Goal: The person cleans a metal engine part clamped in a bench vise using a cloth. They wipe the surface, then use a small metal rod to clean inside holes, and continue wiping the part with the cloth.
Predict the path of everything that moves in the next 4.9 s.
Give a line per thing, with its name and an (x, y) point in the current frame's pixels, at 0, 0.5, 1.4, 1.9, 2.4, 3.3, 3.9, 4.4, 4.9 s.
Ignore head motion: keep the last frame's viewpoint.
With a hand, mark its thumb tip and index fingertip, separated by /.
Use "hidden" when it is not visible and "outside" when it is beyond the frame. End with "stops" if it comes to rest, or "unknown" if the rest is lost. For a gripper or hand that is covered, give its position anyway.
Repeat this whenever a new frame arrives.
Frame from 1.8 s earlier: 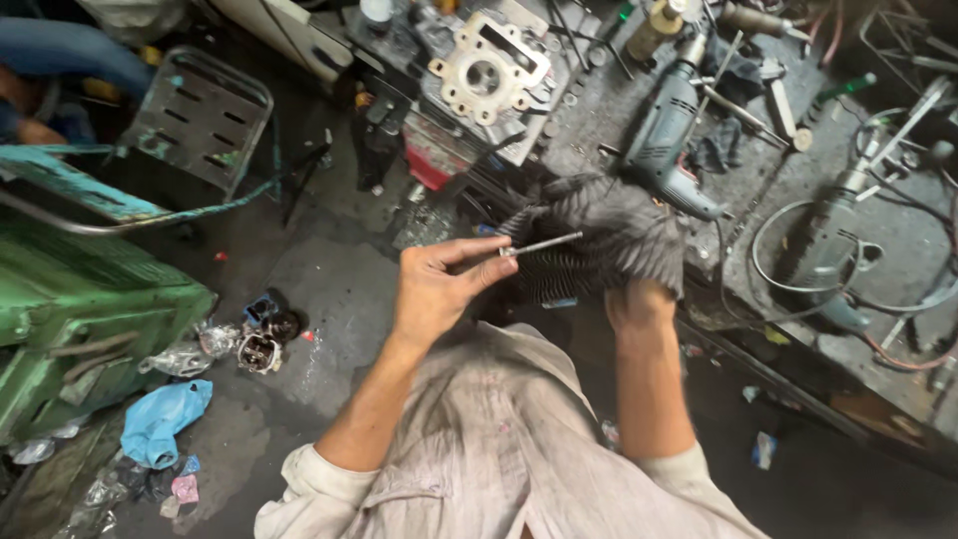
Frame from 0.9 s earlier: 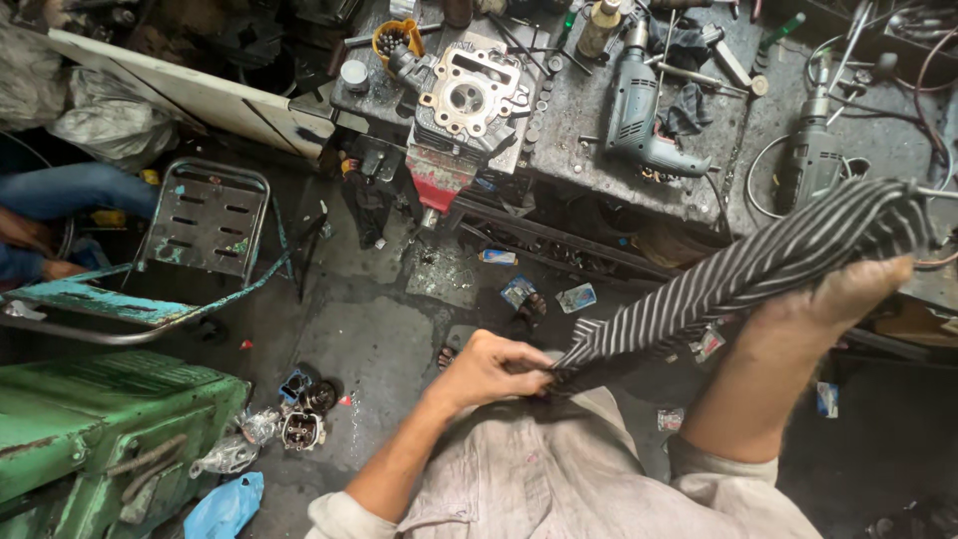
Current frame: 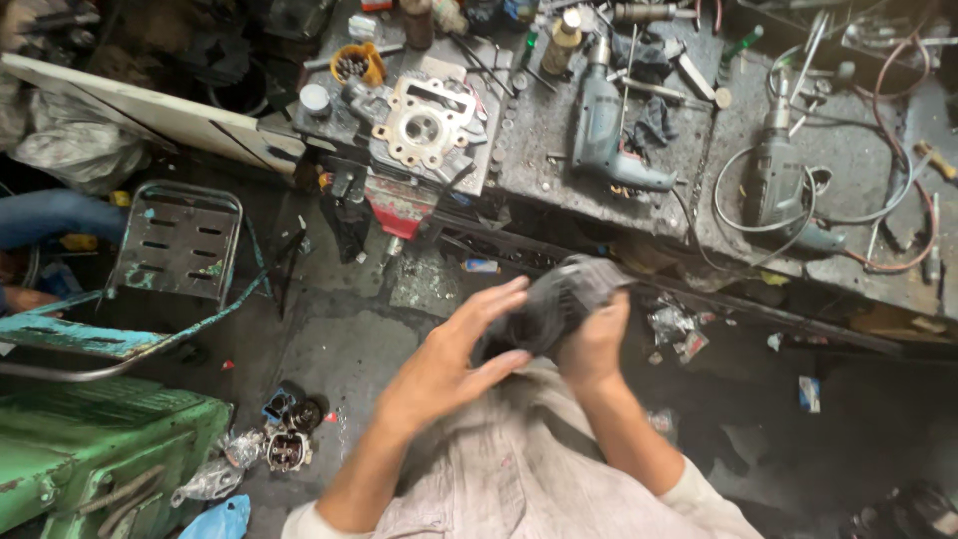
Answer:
black and white striped cloth: (557, 304) (591, 281) (568, 262) (577, 259) (607, 237) (656, 201) (670, 230) (605, 199) (506, 122)
thin metal valve rod: (656, 303) (565, 334) (552, 320) (577, 300) (570, 287) (484, 97) (453, 74) (432, 59) (432, 59)
left hand: (519, 372)/(517, 312) (587, 311)/(588, 307) (581, 309)/(574, 312) (611, 317)/(619, 316) (624, 286)/(614, 286) (578, 54)/(596, 37) outside (621, 142)/(623, 112) (520, 131)/(509, 108)
right hand: (590, 284)/(571, 276) (582, 302)/(582, 304) (578, 285)/(565, 263) (606, 304)/(601, 301) (616, 281)/(609, 252) (671, 246)/(666, 203) (683, 244)/(680, 235) (628, 210)/(623, 200) (536, 141)/(539, 136)

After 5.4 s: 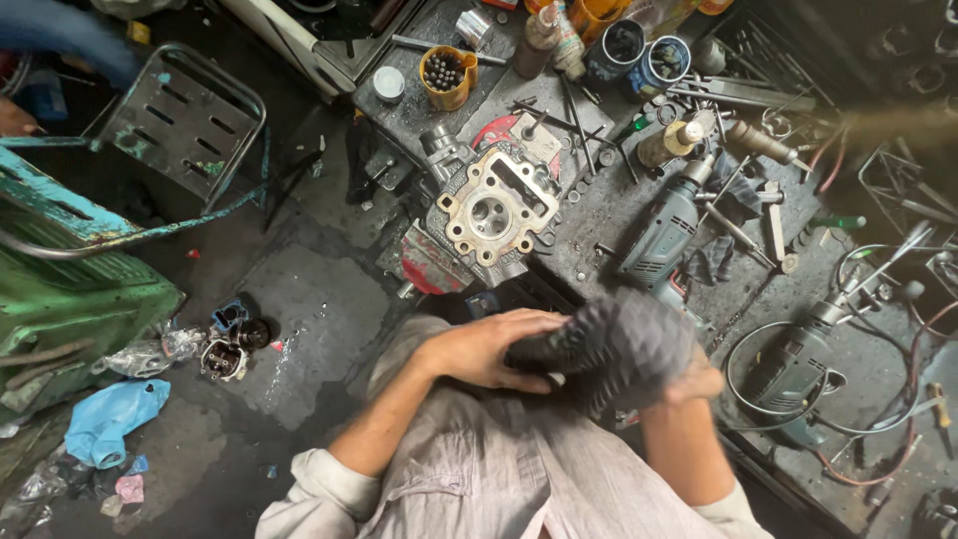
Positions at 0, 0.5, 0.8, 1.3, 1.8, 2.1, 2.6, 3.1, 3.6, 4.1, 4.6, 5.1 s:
black and white striped cloth: (614, 347) (506, 226) (556, 279) (556, 293) (549, 285) (538, 274) (515, 347) (583, 353) (546, 304) (550, 292) (558, 324) (579, 297)
left hand: (542, 388)/(564, 331) (538, 332)/(545, 321) (514, 322)/(522, 326) (516, 327)/(530, 323) (499, 337)/(515, 333) (484, 352)/(490, 330) (460, 347)/(453, 332) (494, 399)/(516, 342) (487, 353)/(494, 332) (471, 333)/(481, 304) (468, 340)/(481, 310) (468, 330)/(478, 316)
right hand: (636, 381)/(622, 345) (513, 285)/(490, 251) (508, 234)/(500, 201) (532, 260)/(492, 235) (494, 242)/(459, 213) (488, 245)/(462, 229) (513, 363)/(524, 349) (525, 347)/(515, 321) (478, 263)/(462, 233) (506, 250)/(475, 229) (508, 263)/(491, 241) (518, 236)/(504, 204)

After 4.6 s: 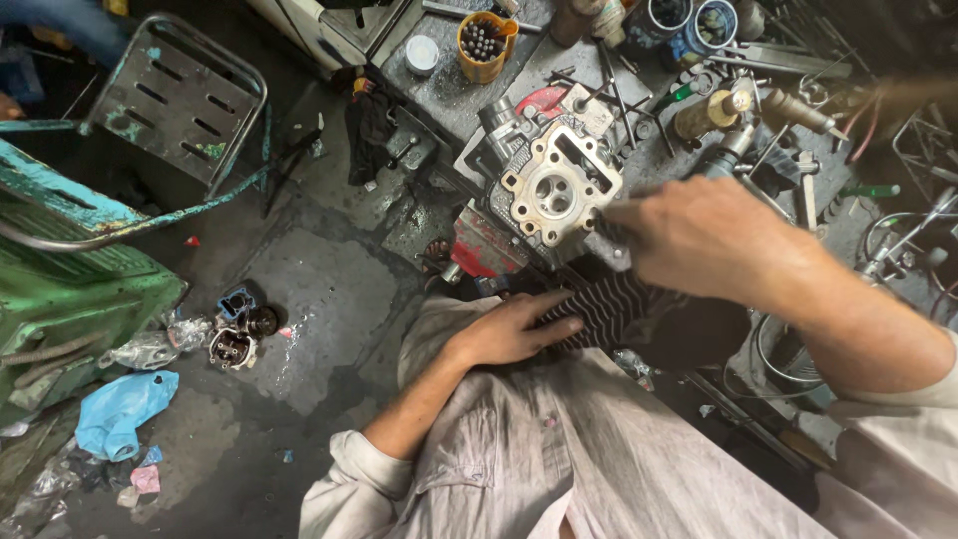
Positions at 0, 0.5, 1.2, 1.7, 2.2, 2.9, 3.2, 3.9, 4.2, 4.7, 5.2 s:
black and white striped cloth: (611, 302) (631, 275) (575, 286) (658, 174) stops
thin metal valve rod: (587, 100) (587, 100) (587, 100) (587, 100) (660, 94) (562, 193) (563, 198) hidden hidden hidden hidden
left hand: (573, 325)/(575, 293) (570, 315)/(571, 300) (600, 282)/(625, 278) (644, 340)/(657, 329) (582, 328)/(593, 317) (560, 259)/(571, 267) (557, 252)/(571, 262) (603, 257)/(610, 257) (571, 280)/(578, 259) (579, 290)/(581, 267) (566, 268)/(577, 255)
right hand: (641, 245)/(609, 222) (639, 215)/(614, 182) (626, 312)/(634, 273) (704, 157)/(722, 140) (706, 101)/(725, 103) (569, 138)/(585, 104) (547, 130)/(556, 92) (618, 182)/(576, 142) (623, 236)/(599, 204) (647, 261)/(626, 234) (637, 246)/(618, 212)

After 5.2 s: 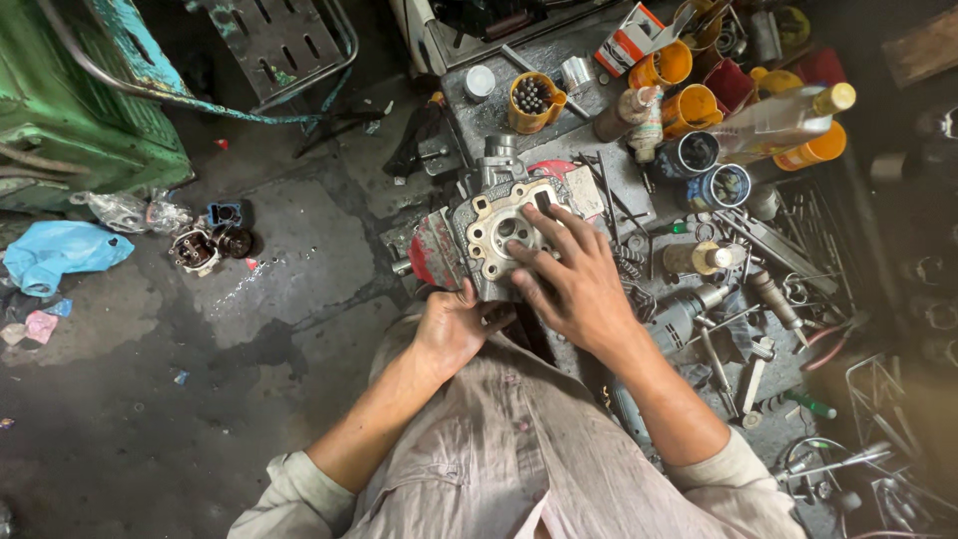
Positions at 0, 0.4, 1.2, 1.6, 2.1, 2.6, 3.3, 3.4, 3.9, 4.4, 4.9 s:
left hand: (471, 283)/(488, 279) (467, 285)/(479, 277) (472, 299)/(471, 295) (478, 296)/(486, 282) (472, 295)/(475, 285) (470, 298)/(472, 288) (466, 297)/(467, 283) stops
right hand: (520, 278)/(517, 239) (513, 278)/(505, 235) (525, 283)/(518, 240) (541, 283)/(539, 229) (536, 273)/(534, 209) (545, 251)/(534, 202) (526, 267)/(522, 188) (538, 258)/(527, 174) (528, 256)/(505, 185) (495, 273)/(484, 208) (506, 269)/(491, 213)

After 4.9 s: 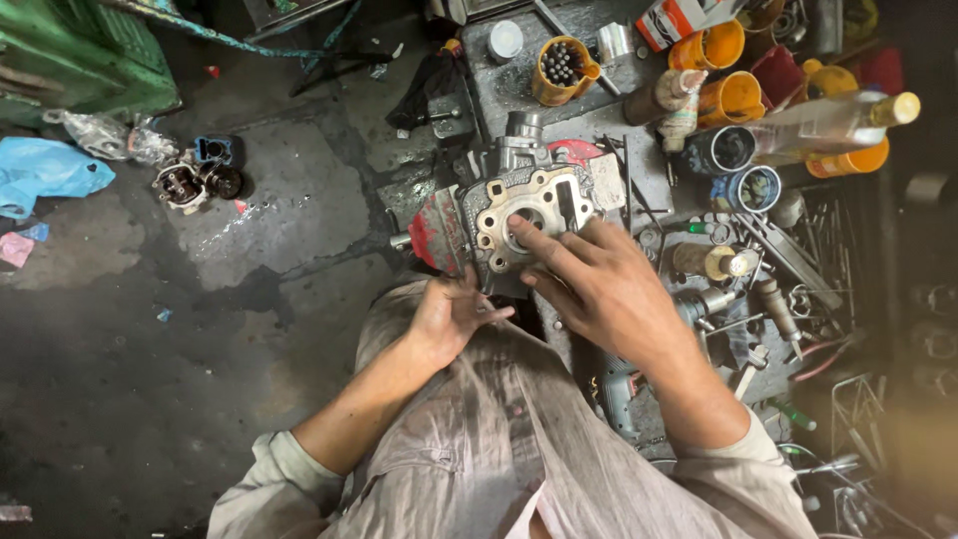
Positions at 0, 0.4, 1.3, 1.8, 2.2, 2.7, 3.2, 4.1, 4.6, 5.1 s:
left hand: (471, 282)/(473, 273) (474, 276)/(479, 265) (463, 275)/(478, 248) (457, 274)/(467, 261) (459, 279)/(476, 260) (467, 281)/(480, 258) (465, 280)/(481, 258) (461, 281)/(469, 262) (453, 281)/(459, 261) (464, 275)/(476, 271)
right hand: (526, 288)/(518, 224) (511, 306)/(508, 225) (513, 258)/(518, 200) (523, 265)/(524, 207) (525, 272)/(520, 202) (585, 269)/(572, 190) (566, 271)/(545, 205) (552, 247)/(551, 219) (751, 50)/(765, 10) (667, 147)/(690, 131)

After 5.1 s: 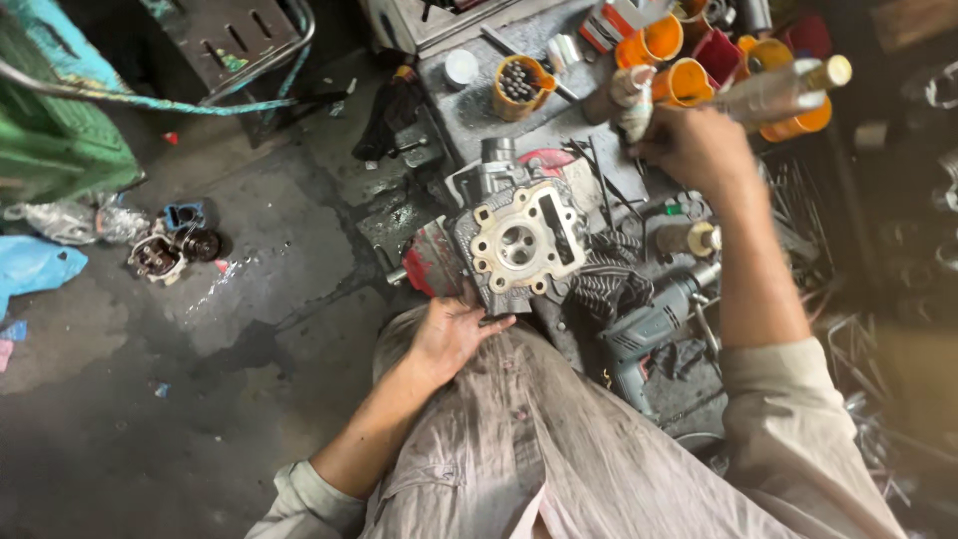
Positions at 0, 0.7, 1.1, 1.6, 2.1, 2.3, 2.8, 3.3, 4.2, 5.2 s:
metal engine cylinder head: (521, 243) (521, 243) (521, 243) (521, 243) (521, 243) (521, 243) (529, 267) (535, 257) (500, 285) (561, 298)
metal vise handle: (395, 277) (404, 285) (434, 335) (450, 376) (398, 291) (401, 289) hidden hidden hidden (419, 283)
left hand: (471, 303)/(482, 296) (444, 277)/(432, 257) (479, 356)/(472, 379) (491, 446)/(461, 395) (424, 287)/(432, 285) (430, 268)/(435, 252) (568, 223)/(515, 229) (485, 459)/(490, 394) (405, 346)/(432, 336) (456, 328)/(480, 323)
right hand: (636, 150)/(654, 133) (689, 301)/(688, 291) (669, 410)/(656, 398) (605, 414)/(585, 370) (590, 368)/(569, 345) (621, 343)/(566, 351) (624, 345)/(577, 338) (550, 215)/(553, 200) (614, 280)/(617, 265) (571, 367)/(571, 322)

